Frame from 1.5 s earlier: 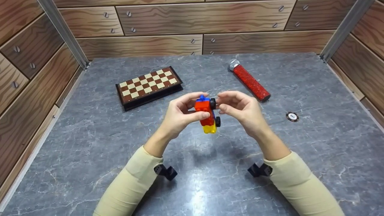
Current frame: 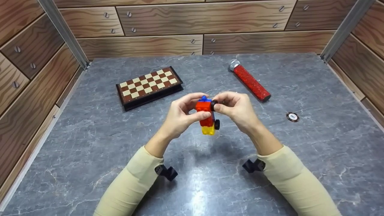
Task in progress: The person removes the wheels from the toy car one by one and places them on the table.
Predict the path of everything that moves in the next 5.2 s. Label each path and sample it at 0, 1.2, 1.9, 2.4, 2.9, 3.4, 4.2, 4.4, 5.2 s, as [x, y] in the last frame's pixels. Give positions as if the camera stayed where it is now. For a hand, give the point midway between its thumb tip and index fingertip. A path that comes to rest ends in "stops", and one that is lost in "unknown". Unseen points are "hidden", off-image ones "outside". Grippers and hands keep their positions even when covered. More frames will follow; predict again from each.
red, yellow and blue toy car: [206, 116] [204, 118] [203, 119] [200, 115] [197, 111] [193, 104] stops
black toy wheel: [214, 105] [212, 105] [212, 107] [212, 102] [216, 100] [221, 97] [239, 100] [246, 100] [254, 108]
black toy wheel: [217, 124] [215, 128] [213, 129] [210, 122] [209, 118] [205, 111] stops
left hand: [214, 108] [211, 106] [211, 109] [211, 106] [205, 101] [198, 95] stops
right hand: [217, 108] [215, 110] [216, 111] [217, 108] [222, 103] [227, 100] [245, 103] [252, 104] [260, 111]

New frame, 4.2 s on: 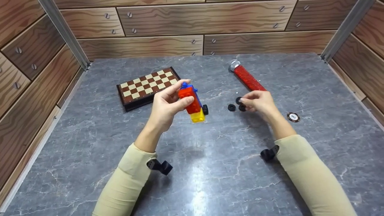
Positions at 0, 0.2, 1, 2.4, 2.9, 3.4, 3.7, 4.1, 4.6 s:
black toy wheel: [239, 101] [247, 100] [254, 108] hidden hidden [254, 108] stops
right hand: [245, 103] [253, 104] [260, 112] [239, 103] [223, 108] [216, 110] stops

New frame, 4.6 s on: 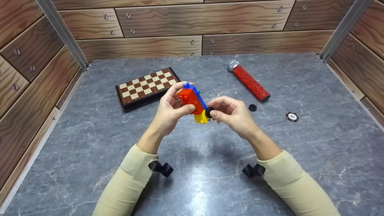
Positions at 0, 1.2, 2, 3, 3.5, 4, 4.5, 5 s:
black toy wheel: [209, 112] [212, 112] [211, 109] [213, 107] [213, 105] [211, 104] [212, 109] [215, 112]

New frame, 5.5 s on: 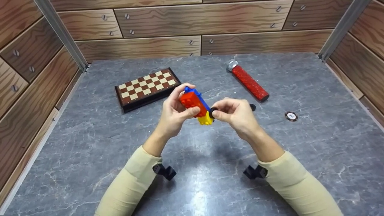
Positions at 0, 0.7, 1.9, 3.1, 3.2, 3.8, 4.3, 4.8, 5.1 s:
right hand: [216, 114] [214, 115] [216, 116] [212, 115] [212, 117] [214, 120] [215, 125] [214, 123] [214, 122]

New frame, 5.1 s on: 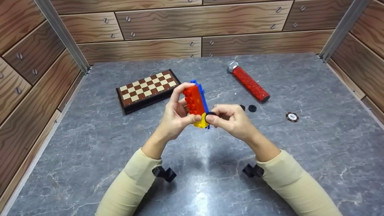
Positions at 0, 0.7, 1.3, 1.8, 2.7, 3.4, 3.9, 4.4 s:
black toy wheel: [211, 117] [209, 116] [209, 115] [209, 113] [232, 100] [264, 101] [266, 109] [267, 110]
left hand: [204, 105] [204, 104] [204, 103] [204, 102] [202, 99] [199, 97] [200, 98] [201, 101]
right hand: [214, 123] [214, 119] [213, 119] [213, 118] [237, 103] [267, 103] [270, 112] [271, 111]

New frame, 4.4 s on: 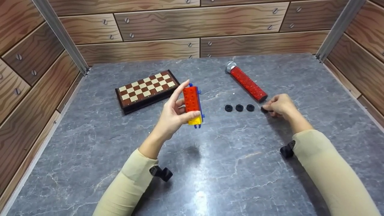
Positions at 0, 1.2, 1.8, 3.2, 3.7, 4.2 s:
red, yellow and blue toy car: [193, 106] [194, 120] [195, 124] [199, 115] [197, 117] [196, 118]
left hand: [200, 100] [203, 118] [202, 124] [195, 116] [191, 117] [190, 117]
right hand: [268, 110] [257, 109] [241, 116] [214, 117] stops

